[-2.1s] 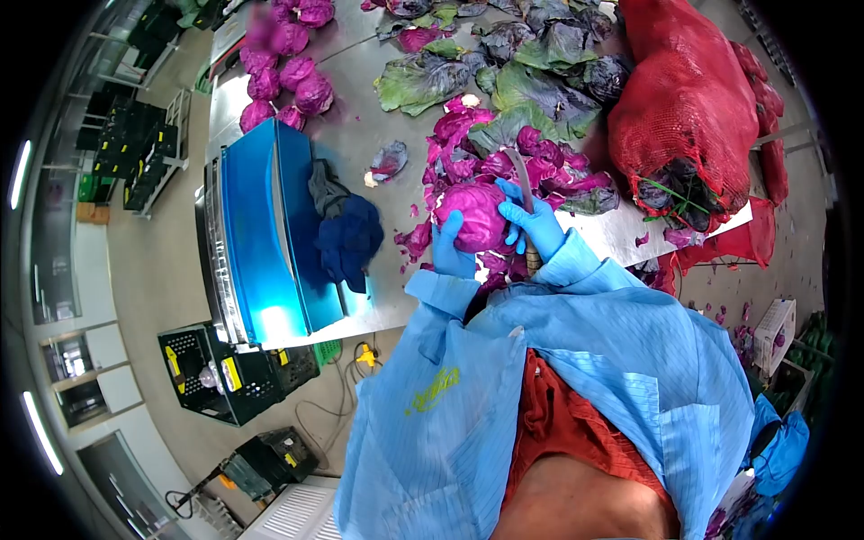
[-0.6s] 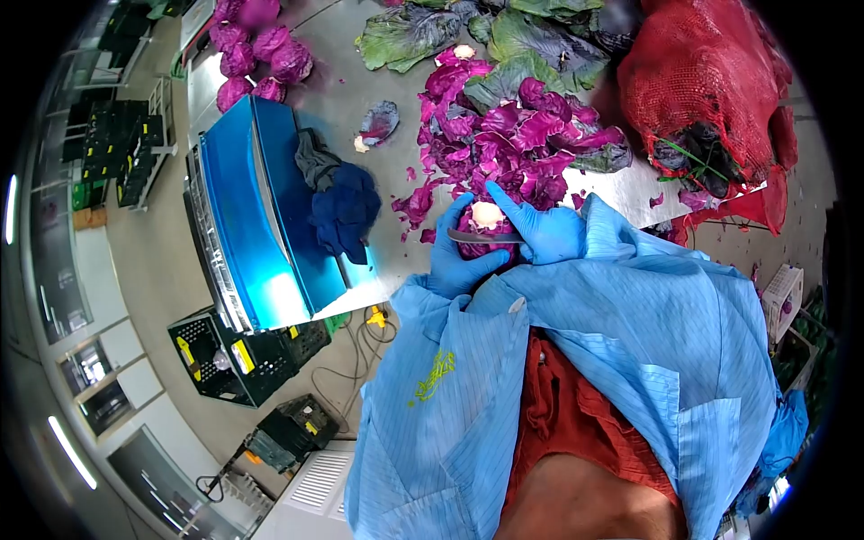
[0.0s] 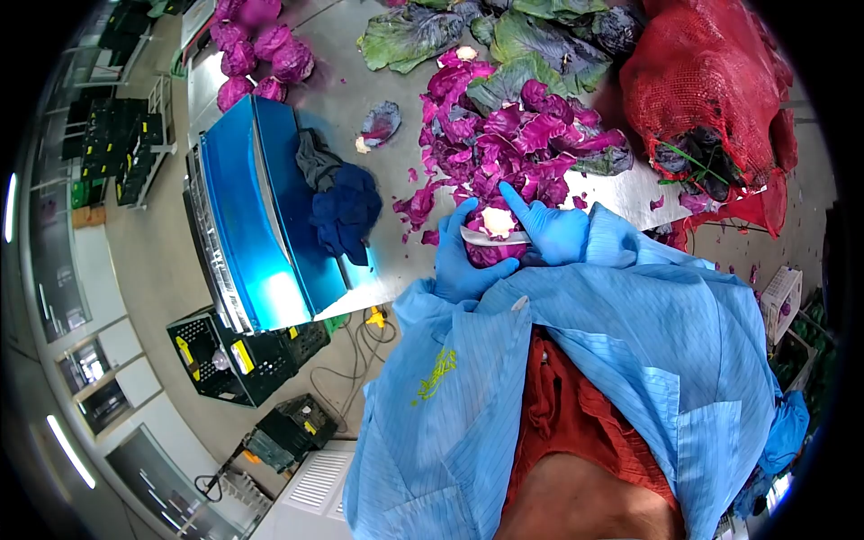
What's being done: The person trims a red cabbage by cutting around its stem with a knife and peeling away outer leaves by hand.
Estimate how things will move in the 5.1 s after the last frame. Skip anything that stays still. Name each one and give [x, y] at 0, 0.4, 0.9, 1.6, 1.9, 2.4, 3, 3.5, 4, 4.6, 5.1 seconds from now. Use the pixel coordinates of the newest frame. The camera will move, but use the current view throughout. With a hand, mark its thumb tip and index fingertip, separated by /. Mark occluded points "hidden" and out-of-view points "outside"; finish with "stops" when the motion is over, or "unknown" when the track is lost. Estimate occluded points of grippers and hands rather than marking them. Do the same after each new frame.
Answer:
red cabbage head: [494, 238] [492, 242] [484, 231] [486, 242] [446, 213] [439, 207] [455, 202] [455, 202] [455, 202] [461, 199] [462, 193]
curved knife: [508, 240] [532, 199] [521, 191] [503, 179] [520, 181] [520, 175] [485, 202] [484, 205] [485, 208] [488, 204] [489, 196]
white cabbage stem piece: [498, 221] [503, 181] [510, 90] stops
left hand: [512, 265]/[471, 204] [513, 272]/[470, 209] [509, 257]/[446, 200] [465, 262]/[467, 202] [399, 217]/[440, 192] [400, 207]/[447, 189] [479, 209]/[425, 183] [475, 207]/[429, 188] [474, 208]/[433, 185] [478, 204]/[437, 179] [477, 195]/[435, 176]
right hand: [524, 264]/[507, 184] [552, 212]/[543, 162] [510, 204]/[499, 190] [488, 185]/[485, 207] [510, 166]/[497, 181] [519, 188]/[501, 173] [493, 213]/[495, 211] [491, 215]/[493, 214] [495, 217]/[499, 213] [494, 212]/[501, 209] [495, 205]/[501, 201]

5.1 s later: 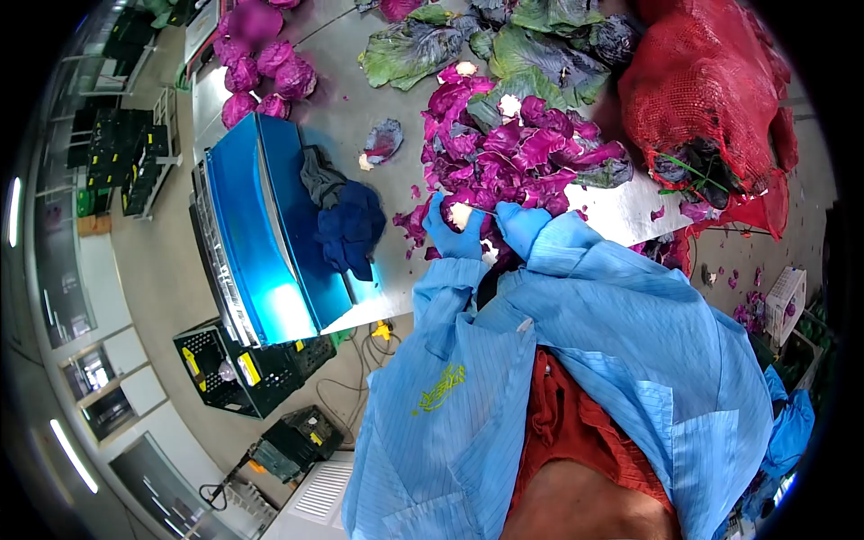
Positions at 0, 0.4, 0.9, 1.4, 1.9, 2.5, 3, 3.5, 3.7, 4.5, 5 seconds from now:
red cabbage head: [463, 211] [462, 213] [464, 225] [465, 221] [467, 221] [466, 217] [461, 215] [465, 216] [463, 219] [468, 236] [462, 245]
curved knife: [490, 212] [491, 210] [488, 188] [481, 199] [492, 227] [489, 222] [486, 216] [490, 208] [522, 202] hidden hidden
left hand: [478, 212]/[437, 194] [479, 212]/[440, 197] [480, 243]/[443, 212] [486, 233]/[444, 205] [487, 231]/[450, 204] [485, 225]/[451, 203] [483, 220]/[450, 202] [485, 220]/[451, 200] [485, 223]/[453, 204] [485, 256]/[452, 215] [478, 267]/[439, 228]
right hand: [496, 221]/[502, 217] [495, 213]/[501, 210] [479, 210]/[484, 190] [483, 209]/[488, 202] [495, 235]/[504, 234] [500, 231]/[503, 227] [499, 225]/[501, 221] [499, 216]/[502, 213] [519, 175]/[520, 175] [467, 199]/[471, 188] [480, 216]/[473, 175]

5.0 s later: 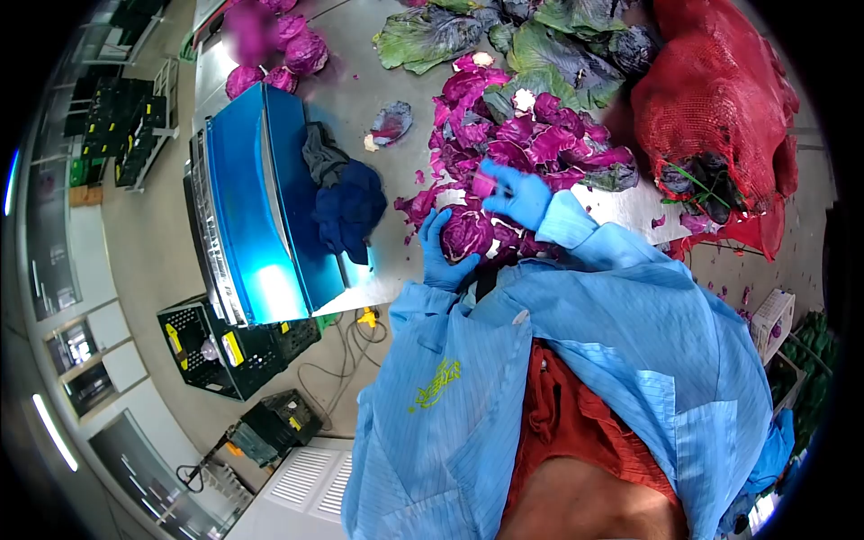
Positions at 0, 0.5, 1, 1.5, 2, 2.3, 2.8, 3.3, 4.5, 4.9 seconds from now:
red cabbage head: [466, 234] [470, 233] [466, 228] [464, 229] [462, 234] [470, 235] [471, 243] [478, 254] [476, 237] [472, 233]
curved knife: hidden [477, 192] [484, 198] [480, 196] [495, 185] [521, 183] [500, 208] [505, 206] [539, 199] [535, 211]
left hand: [480, 258]/[444, 215] [480, 258]/[456, 216] [475, 251]/[435, 214] [481, 241]/[434, 215] [469, 241]/[437, 214] [462, 256]/[441, 204] [463, 273]/[447, 209] [482, 293]/[460, 214] [474, 276]/[450, 200] [470, 257]/[442, 195]
right hand: [487, 206]/[483, 164] [479, 185]/[479, 191] [476, 224]/[478, 212] [479, 214]/[482, 211] [488, 203]/[489, 210] [506, 202]/[507, 207] [480, 239]/[474, 197] [518, 209]/[500, 195] [513, 236]/[497, 190] [511, 242]/[506, 195]

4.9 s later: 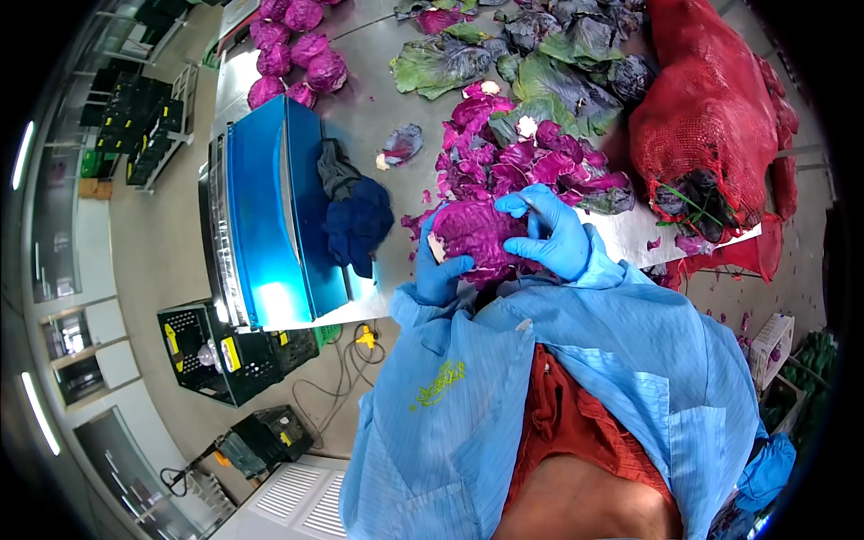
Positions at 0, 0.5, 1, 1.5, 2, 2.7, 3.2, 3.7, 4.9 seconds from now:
red cabbage head: [474, 242] [479, 249] [486, 257] [482, 249] [475, 226] [457, 215] [461, 217] [465, 219] [458, 231]
curved knife: [532, 221] [513, 238] [506, 241] [527, 206] [526, 193] [498, 205] [509, 207] [513, 203] [542, 176]
left hand: [471, 265]/[447, 208] [474, 259]/[457, 222] [480, 260]/[467, 228] [462, 243]/[474, 222] [442, 234]/[466, 204] [418, 214]/[462, 194] [422, 216]/[463, 203] [426, 216]/[468, 207] [435, 235]/[452, 211]
right hand: [509, 250]/[506, 207] [498, 252]/[497, 224] [509, 245]/[505, 234] [503, 226]/[502, 201] [503, 190]/[503, 217] [480, 230]/[484, 197] [487, 220]/[489, 207] [491, 213]/[498, 217] [516, 192]/[511, 167]

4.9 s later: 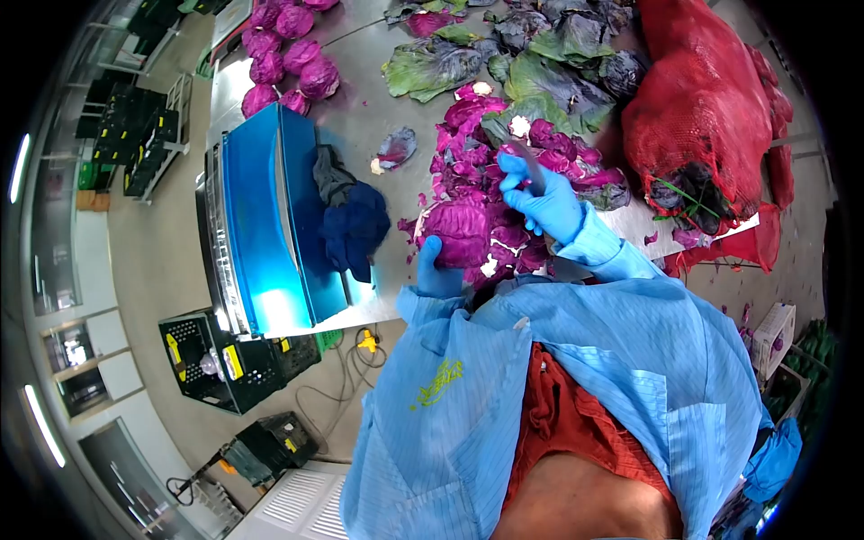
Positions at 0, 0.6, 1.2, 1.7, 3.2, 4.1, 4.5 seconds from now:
red cabbage head: [454, 234] [471, 239] [474, 244] [476, 243] [478, 246] [482, 249] [482, 254]
curved knife: [535, 175] [515, 205] [514, 244] [505, 213] [505, 224] [508, 226] [504, 245]
left hand: [430, 238]/[447, 213] [467, 260]/[435, 213] [474, 258]/[436, 216] [475, 259]/[438, 221] [494, 271]/[450, 221] [498, 271]/[455, 221] [490, 267]/[455, 227]
right hand: [509, 193]/[504, 167] [493, 237]/[489, 222] [507, 240]/[500, 226] [497, 241]/[497, 217] [499, 257]/[507, 244] [507, 260]/[513, 245] [500, 258]/[506, 243]

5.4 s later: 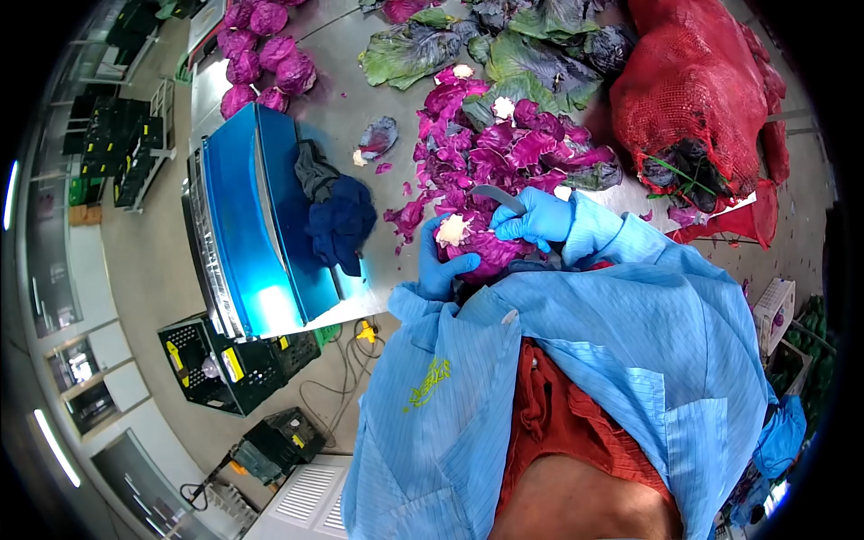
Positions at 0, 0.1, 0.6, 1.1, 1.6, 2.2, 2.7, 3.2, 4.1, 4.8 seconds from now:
red cabbage head: [479, 244] [481, 245] [477, 246] [474, 247] [477, 244] [473, 244] [472, 245] [468, 244] [454, 233] [446, 227]
curved knife: [512, 202] [512, 200] [504, 229] [508, 235] [515, 208] [511, 273] [513, 289] [508, 243] [509, 205] [535, 173]
left hand: [473, 261]/[447, 216] [473, 260]/[448, 215] [471, 257]/[454, 218] [466, 248]/[452, 218] [468, 246]/[451, 220] [458, 246]/[456, 220] [448, 245]/[460, 222] [446, 241]/[470, 220] [422, 228]/[448, 210] [411, 227]/[441, 211]
right hand: [499, 235]/[494, 234] [496, 230]/[496, 234] [502, 235]/[505, 223] [496, 230]/[500, 218] [499, 243]/[500, 223] [506, 270]/[483, 243] [509, 277]/[482, 264] [511, 254]/[508, 237] [482, 225]/[472, 207] [509, 187]/[504, 164]

